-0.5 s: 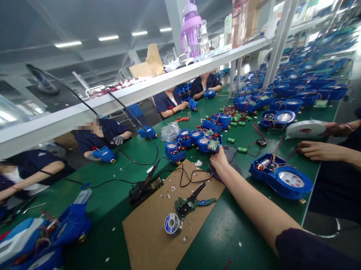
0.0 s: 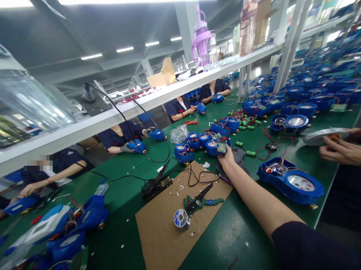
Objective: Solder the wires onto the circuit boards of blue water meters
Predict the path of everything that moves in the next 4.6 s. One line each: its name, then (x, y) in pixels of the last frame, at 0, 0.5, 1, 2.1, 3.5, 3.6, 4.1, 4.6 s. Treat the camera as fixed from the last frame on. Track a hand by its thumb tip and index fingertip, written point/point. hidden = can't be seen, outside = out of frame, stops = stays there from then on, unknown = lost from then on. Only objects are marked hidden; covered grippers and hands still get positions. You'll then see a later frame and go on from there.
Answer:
blue water meter with circuit board: (217, 146) (194, 188) outside outside (150, 233) stops
dark grey cloth: (237, 157) (239, 183) (230, 185) stops
right hand: (228, 145)/(224, 146) (210, 182)/(205, 181) outside outside (177, 215)/(173, 210) (178, 215)/(173, 210) (174, 222)/(170, 218) (172, 193)/(171, 194)

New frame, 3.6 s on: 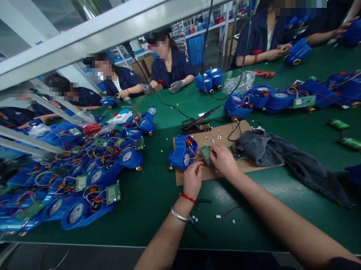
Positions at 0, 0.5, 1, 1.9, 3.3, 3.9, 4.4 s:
black and red soldering iron: (207, 115) (207, 115) (207, 115) (251, 154) (247, 173) stops
left hand: (202, 167)/(205, 164) (198, 167)/(201, 167) (197, 169)/(199, 169) stops
right hand: (212, 152)/(208, 148) (206, 155)/(203, 151) (212, 134)/(210, 135) (230, 150)/(236, 147) (231, 173)/(230, 168) stops

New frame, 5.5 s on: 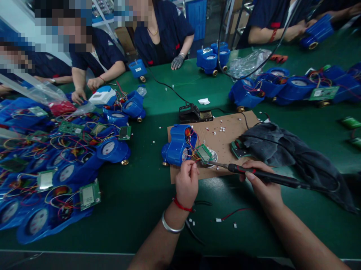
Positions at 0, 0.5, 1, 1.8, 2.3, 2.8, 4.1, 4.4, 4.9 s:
black and red soldering iron: (263, 175) (279, 176) (298, 177) (304, 168) (226, 95) (208, 101) stops
green and black wire stripper: (239, 149) (239, 149) (239, 149) (239, 149) (239, 149) (239, 149) (304, 150) (260, 162) (208, 170)
left hand: (195, 166)/(195, 165) (205, 174)/(207, 173) (195, 145)/(191, 144) (184, 157)/(191, 154) (179, 161)/(186, 153) (183, 164)/(185, 163) (188, 166)/(190, 163) (193, 167)/(194, 165) (197, 175)/(202, 168)

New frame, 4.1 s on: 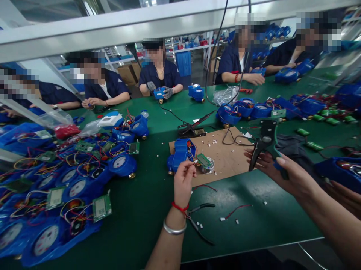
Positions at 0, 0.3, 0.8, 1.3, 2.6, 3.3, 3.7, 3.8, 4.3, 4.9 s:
green and black wire stripper: (267, 148) (243, 159) (208, 172) (232, 167) (229, 185) (229, 184) (229, 185) (230, 181) (250, 172) (232, 153)
left hand: (193, 166)/(194, 165) (197, 167)/(197, 167) (201, 174)/(203, 169) (202, 172)/(205, 173) (203, 175)/(207, 173) (203, 175)/(207, 173) (204, 175)/(207, 173) (204, 175)/(208, 173) (200, 169)/(200, 169) (202, 172)/(203, 170)
right hand: (270, 159)/(256, 152) (238, 177)/(236, 164) (216, 185)/(208, 169) (231, 183)/(223, 175) (237, 194)/(226, 196) (238, 194)/(226, 197) (234, 196)/(227, 199) (232, 195)/(229, 199) (250, 181)/(241, 175) (219, 167)/(214, 153)

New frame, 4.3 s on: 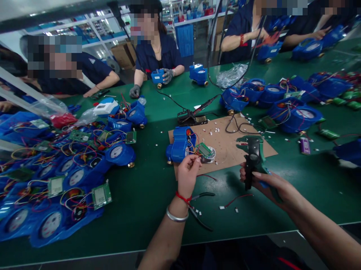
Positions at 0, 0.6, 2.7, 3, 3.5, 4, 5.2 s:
black and red soldering iron: (204, 106) (204, 106) (263, 154) (260, 158) (253, 158) (256, 151) (235, 111)
green and black wire stripper: (256, 163) (236, 142) stops
right hand: (254, 172)/(244, 165) (220, 157)/(216, 142) (245, 146)/(248, 143) (237, 154)/(238, 152) (231, 158)/(232, 156) (234, 148)/(235, 145) (223, 109)/(224, 111)

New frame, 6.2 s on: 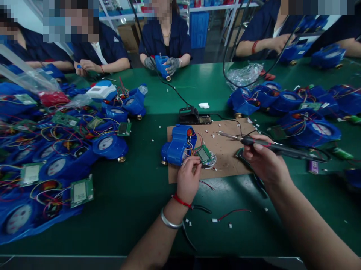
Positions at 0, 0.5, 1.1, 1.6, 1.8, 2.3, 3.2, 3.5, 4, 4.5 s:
black and red soldering iron: (274, 148) (224, 128) (269, 169) (260, 176) (259, 176) (258, 175) (260, 173) (260, 173) (258, 176) (261, 173)
right hand: (253, 147)/(253, 139) (217, 129)/(210, 125) (252, 162)/(252, 160) (232, 171)/(235, 168) (231, 171)/(234, 168) (230, 171)/(234, 168) (238, 167)/(240, 166) (238, 166)/(240, 165) (231, 171)/(235, 168) (239, 167)/(241, 165)

